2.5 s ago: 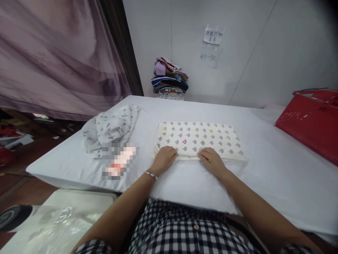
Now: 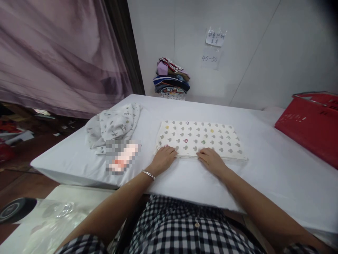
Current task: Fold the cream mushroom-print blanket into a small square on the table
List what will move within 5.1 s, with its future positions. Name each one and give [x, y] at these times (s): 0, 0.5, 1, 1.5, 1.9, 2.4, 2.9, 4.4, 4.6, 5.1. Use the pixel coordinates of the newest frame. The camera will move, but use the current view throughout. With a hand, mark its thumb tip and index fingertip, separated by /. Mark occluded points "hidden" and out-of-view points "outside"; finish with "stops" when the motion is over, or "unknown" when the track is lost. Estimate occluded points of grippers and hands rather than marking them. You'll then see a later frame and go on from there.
left hand: [176, 157]/[177, 156] [176, 153]/[176, 153] [176, 150]/[174, 152] [177, 155]/[178, 150] [171, 153]/[176, 151] [167, 155]/[175, 151] [168, 154]/[176, 149] [173, 156]/[176, 150] stops
right hand: [200, 157]/[196, 156] [201, 156]/[197, 156] [199, 156]/[198, 154] [201, 155]/[197, 153] [200, 156]/[195, 155] [203, 156]/[198, 153] [245, 158]/[239, 152] [246, 157]/[247, 156] [249, 157]/[248, 156] [247, 156]/[250, 160]

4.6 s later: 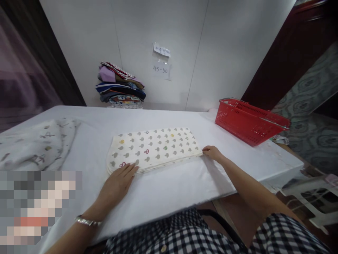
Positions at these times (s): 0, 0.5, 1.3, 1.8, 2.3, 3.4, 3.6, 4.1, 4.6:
left hand: [133, 177]/[137, 168] [133, 176]/[138, 167] [133, 176]/[137, 167] [132, 176]/[136, 167] [132, 176]/[136, 167] [133, 177]/[136, 169] [132, 177]/[137, 169] [130, 181]/[135, 171] [115, 171]/[111, 163]

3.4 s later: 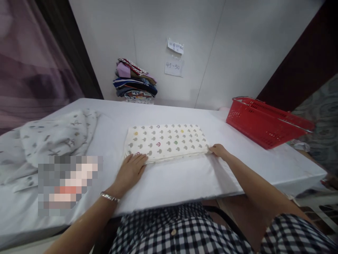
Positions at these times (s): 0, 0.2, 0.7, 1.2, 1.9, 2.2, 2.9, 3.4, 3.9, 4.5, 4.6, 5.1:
left hand: [145, 165]/[148, 158] [145, 165]/[148, 158] [142, 169]/[147, 160] [129, 158]/[126, 151] [129, 157]/[122, 148] [148, 142]/[143, 133] [149, 136]/[143, 130] stops
right hand: [209, 149]/[211, 151] [209, 146]/[211, 147] [211, 150]/[212, 148] [209, 148]/[211, 144] [209, 150]/[210, 146] [196, 141]/[194, 136] [180, 130]/[181, 126] [199, 123]/[198, 123] [195, 124]/[198, 127] [195, 124]/[195, 126] [195, 124]/[195, 125] [196, 123]/[198, 122]

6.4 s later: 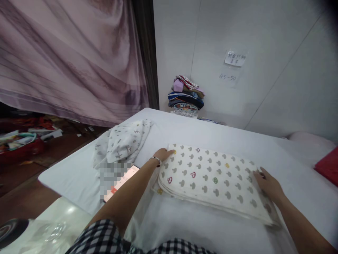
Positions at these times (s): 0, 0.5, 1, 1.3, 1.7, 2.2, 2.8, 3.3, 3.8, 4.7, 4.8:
cream mushroom-print blanket: [207, 176] [207, 176] [204, 165] [205, 167] [202, 167] [199, 163] [198, 162] [198, 161] [200, 162] [199, 165] [199, 165]
left hand: [174, 151]/[168, 155] [173, 157]/[171, 156] [176, 138]/[171, 142] [171, 148]/[166, 150] [160, 152]/[159, 147] [187, 161]/[185, 151] [186, 161]/[183, 151] [187, 161]/[184, 151] [229, 193]/[229, 179] [225, 163]/[221, 152] [223, 160]/[217, 149]
right hand: [255, 171]/[260, 168] [259, 181]/[263, 180] [253, 187]/[262, 184] [255, 198]/[263, 192] [245, 208]/[256, 196] [260, 184]/[257, 174] [250, 170]/[248, 161] [253, 168]/[247, 163] [253, 166]/[247, 163] [228, 168]/[232, 159] [227, 166]/[232, 158]

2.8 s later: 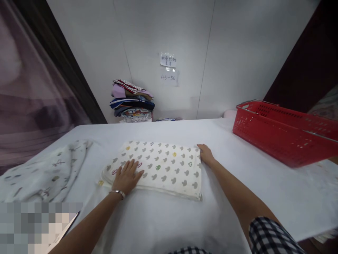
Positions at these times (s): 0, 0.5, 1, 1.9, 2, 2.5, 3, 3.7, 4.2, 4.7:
left hand: [141, 171]/[137, 162] [142, 171]/[138, 162] [182, 182]/[183, 168] [178, 156]/[175, 148] [175, 154]/[171, 146] [153, 149]/[148, 144] [134, 156]/[129, 149] [125, 163]/[121, 157] [121, 168]/[118, 162] [114, 167]/[109, 170]
right hand: [199, 152]/[196, 146] [201, 150]/[197, 147] [201, 148]/[197, 147] [182, 159]/[184, 150] [181, 158]/[184, 149] [180, 158]/[183, 149] [180, 158]/[183, 149] [183, 165]/[185, 156] [189, 174]/[189, 164] [195, 150]/[201, 144]

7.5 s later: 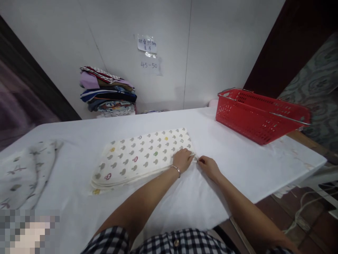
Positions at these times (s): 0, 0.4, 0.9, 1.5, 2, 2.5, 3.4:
left hand: [194, 156]/[191, 157] [196, 161]/[195, 161] [183, 167]/[185, 164] [99, 193]/[103, 189] [114, 183]/[110, 173] [106, 163]/[102, 164] [107, 164]/[104, 164]
right hand: [199, 162]/[198, 163] [200, 163]/[199, 165] [193, 170]/[191, 158] [194, 172]/[193, 158] [169, 175]/[167, 161] [163, 165]/[162, 156] [117, 157]/[120, 148]

